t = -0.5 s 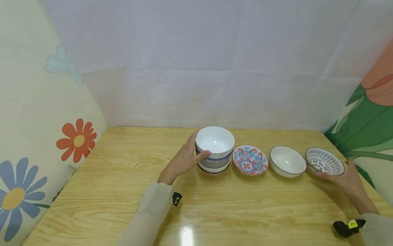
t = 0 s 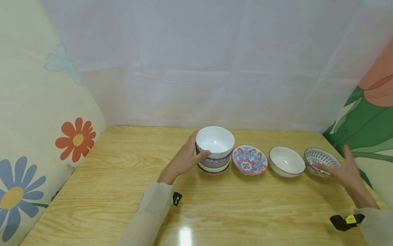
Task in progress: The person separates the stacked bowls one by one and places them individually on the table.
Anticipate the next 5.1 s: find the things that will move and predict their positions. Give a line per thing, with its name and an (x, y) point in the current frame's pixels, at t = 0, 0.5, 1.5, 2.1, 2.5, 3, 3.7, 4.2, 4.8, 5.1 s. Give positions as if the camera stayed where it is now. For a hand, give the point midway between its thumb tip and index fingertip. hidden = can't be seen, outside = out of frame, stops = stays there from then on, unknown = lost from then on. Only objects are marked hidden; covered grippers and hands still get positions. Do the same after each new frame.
plain white bowl: (215, 142) (215, 142) (215, 142) (215, 142) (215, 142) (215, 142) (215, 141) (215, 141) (218, 136) (220, 135)
right hand: (324, 152) (302, 147) (266, 143) (253, 141) (241, 140) (222, 140) (213, 142) (212, 142) (216, 137) (219, 135)

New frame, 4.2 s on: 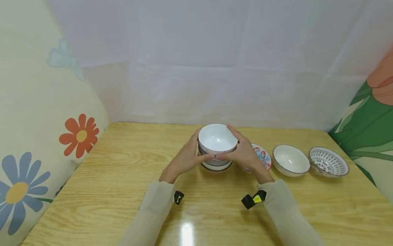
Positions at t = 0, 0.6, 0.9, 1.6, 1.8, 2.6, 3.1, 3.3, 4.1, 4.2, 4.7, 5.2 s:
plain white bowl: (218, 139) (221, 134) (223, 133) (232, 144) (232, 148) (230, 173) (222, 189) (220, 194) (215, 201) stops
right hand: (215, 140) (219, 135) (222, 133) (230, 145) (231, 149) (230, 175) (222, 190) (219, 193) (214, 201) (214, 201) stops

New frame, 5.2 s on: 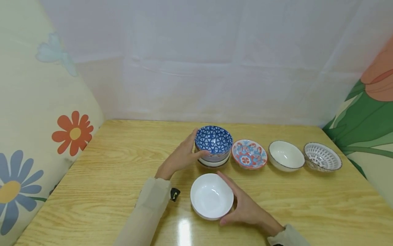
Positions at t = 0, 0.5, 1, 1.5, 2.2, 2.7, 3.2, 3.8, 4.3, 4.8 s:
blue triangle-patterned bowl: (214, 140) (214, 140) (214, 140) (214, 140) (214, 142) (214, 141) (215, 140) (223, 138) (236, 144) (249, 154)
right hand: (212, 195) (218, 182) (221, 161) (218, 145) (212, 141) (212, 141) (213, 140) (222, 139) (235, 146) (247, 155)

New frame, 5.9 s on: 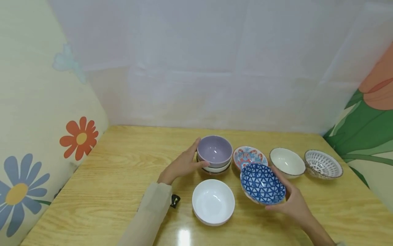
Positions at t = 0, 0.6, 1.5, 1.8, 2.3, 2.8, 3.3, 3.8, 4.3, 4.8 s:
blue triangle-patterned bowl: (263, 184) (263, 191) (262, 200) (262, 200) (261, 201) (258, 200) stops
right hand: (262, 185) (261, 192) (260, 199) (261, 199) (260, 199) (261, 199) (260, 184) (249, 168) (239, 153) (230, 147)

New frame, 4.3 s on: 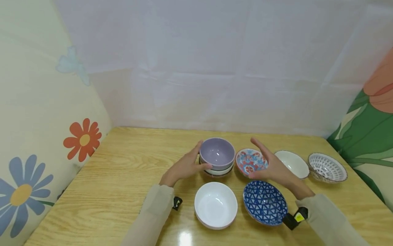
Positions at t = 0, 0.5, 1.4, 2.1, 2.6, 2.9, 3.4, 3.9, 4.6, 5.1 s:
purple bowl: (217, 153) (217, 153) (217, 153) (217, 153) (217, 154) (217, 154) (218, 154) (222, 149) (230, 146) (242, 147)
right hand: (242, 155) (232, 149) (217, 151) (214, 153) (214, 154) (214, 154) (215, 154) (220, 148) (228, 146) (240, 149)

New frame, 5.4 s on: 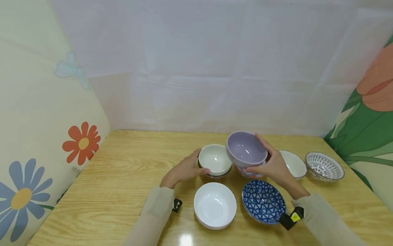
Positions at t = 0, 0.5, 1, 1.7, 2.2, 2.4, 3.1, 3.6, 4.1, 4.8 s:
purple bowl: (247, 150) (258, 156) (272, 162) (289, 173) (299, 182) (302, 187) (307, 194) (310, 199) stops
right hand: (244, 151) (256, 157) (270, 164) (289, 175) (299, 184) (301, 188) (306, 195) (309, 199) stops

